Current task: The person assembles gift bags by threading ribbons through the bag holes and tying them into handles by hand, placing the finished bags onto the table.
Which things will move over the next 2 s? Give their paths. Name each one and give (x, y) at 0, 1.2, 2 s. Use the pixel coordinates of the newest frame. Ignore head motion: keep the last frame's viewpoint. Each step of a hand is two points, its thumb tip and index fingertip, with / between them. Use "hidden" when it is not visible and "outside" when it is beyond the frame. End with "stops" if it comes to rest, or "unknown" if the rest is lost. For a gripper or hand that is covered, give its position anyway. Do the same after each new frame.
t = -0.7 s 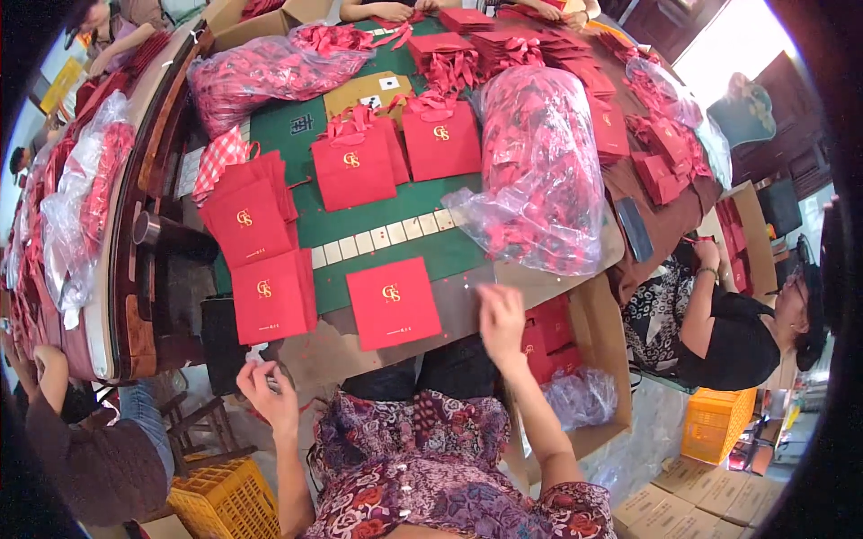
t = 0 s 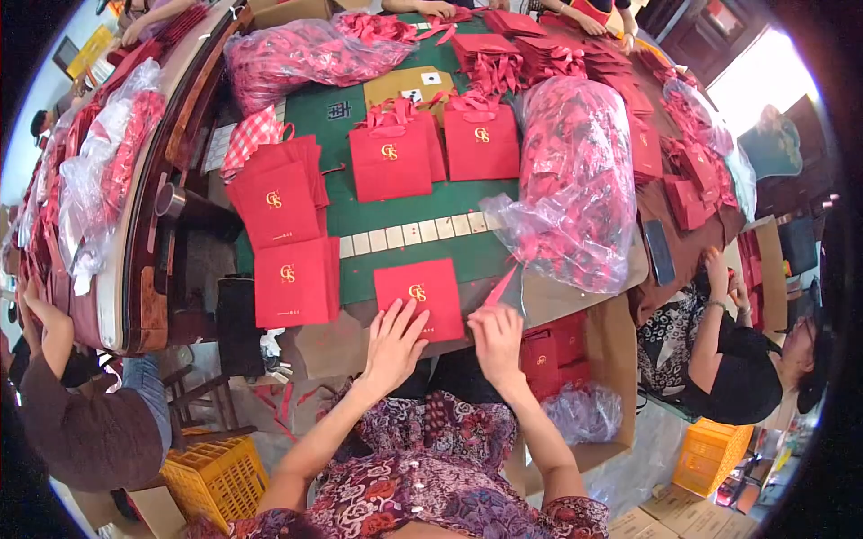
red paper gift bag with gold logo: (419, 299) (411, 319) (411, 319)
left hand: (424, 344)/(426, 313) (511, 259)/(511, 220) (502, 259)/(500, 225)
right hand: (471, 323)/(475, 318) (531, 245)/(567, 222) (519, 287)/(549, 262)

